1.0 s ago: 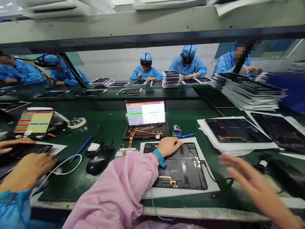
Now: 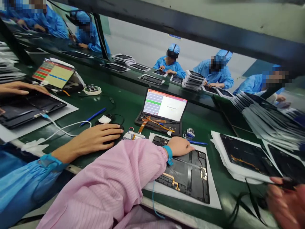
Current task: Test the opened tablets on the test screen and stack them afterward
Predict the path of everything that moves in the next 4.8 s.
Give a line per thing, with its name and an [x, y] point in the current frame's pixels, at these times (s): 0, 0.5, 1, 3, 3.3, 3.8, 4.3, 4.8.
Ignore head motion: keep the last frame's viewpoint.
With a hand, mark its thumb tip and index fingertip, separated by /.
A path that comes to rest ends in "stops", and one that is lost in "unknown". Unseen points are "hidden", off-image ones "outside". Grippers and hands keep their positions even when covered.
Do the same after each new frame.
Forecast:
blue pen: [198, 143] [198, 143] [198, 143] [198, 143] [198, 143] [199, 142] [246, 170] [230, 166]
black test cable with plug: [224, 174] [228, 169] [226, 168] [226, 167] [213, 170] [211, 173] stops
left hand: [197, 148]/[185, 150] [196, 147]/[185, 150] [196, 147]/[184, 150] [196, 148]/[185, 150] [196, 148]/[185, 149] [197, 143]/[196, 137] [152, 115]/[146, 107] [159, 113]/[152, 103]

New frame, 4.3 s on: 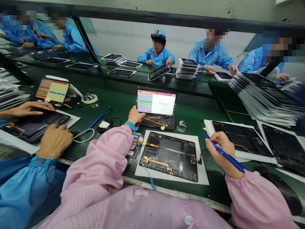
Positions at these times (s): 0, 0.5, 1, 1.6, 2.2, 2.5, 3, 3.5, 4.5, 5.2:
opened black tablet on white foam sheet: [169, 156] [169, 156] [169, 156] [169, 156] [169, 156] [169, 156] [169, 156] [170, 154] [184, 102] [184, 102]
blue pen: [224, 153] [214, 151] [211, 152] [211, 152] [212, 148] [186, 131] stops
orange test ribbon cable: [147, 144] [147, 144] hidden hidden [160, 146] [158, 144] [157, 139] [155, 134] [149, 124] [152, 140]
left hand: [146, 113]/[139, 107] [150, 111]/[142, 103] [168, 147]/[164, 144] [165, 147]/[161, 145] [161, 146]/[159, 148] [158, 143]/[159, 145] [160, 139]/[158, 139] [156, 131]/[154, 131] [153, 123]/[153, 122] [184, 151]/[185, 152]
right hand: [207, 139]/[212, 140] [199, 146]/[201, 146] [196, 147]/[198, 149] [197, 148]/[199, 150] [199, 142]/[200, 143] [196, 130]/[194, 127] [187, 130]/[184, 124] [180, 138]/[183, 137] [207, 94]/[210, 93] [221, 151]/[223, 149]

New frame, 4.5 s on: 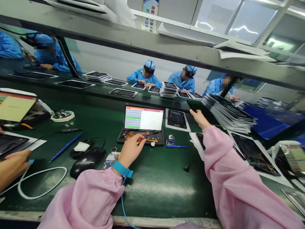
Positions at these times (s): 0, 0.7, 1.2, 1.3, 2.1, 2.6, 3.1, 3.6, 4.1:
opened black tablet on white foam sheet: [201, 140] [222, 145] [227, 145] [224, 144] [174, 177] [162, 178] stops
orange test ribbon cable: [142, 141] [146, 159] [146, 159] [146, 159] [149, 163] [151, 165] [154, 162] [156, 164] [156, 164]
left hand: [144, 139]/[144, 139] [178, 166]/[179, 167] [221, 148]/[220, 150] [220, 150]/[220, 149] [140, 150]/[142, 149] [151, 162]/[154, 162] [153, 160]/[155, 161] [154, 164]/[156, 165] [154, 164]/[155, 166]
right hand: [189, 110]/[192, 110] [209, 161]/[211, 159] [224, 159]/[223, 156] [224, 171]/[221, 165] [199, 178]/[191, 169] [163, 168]/[161, 167] [159, 165]/[157, 166] stops

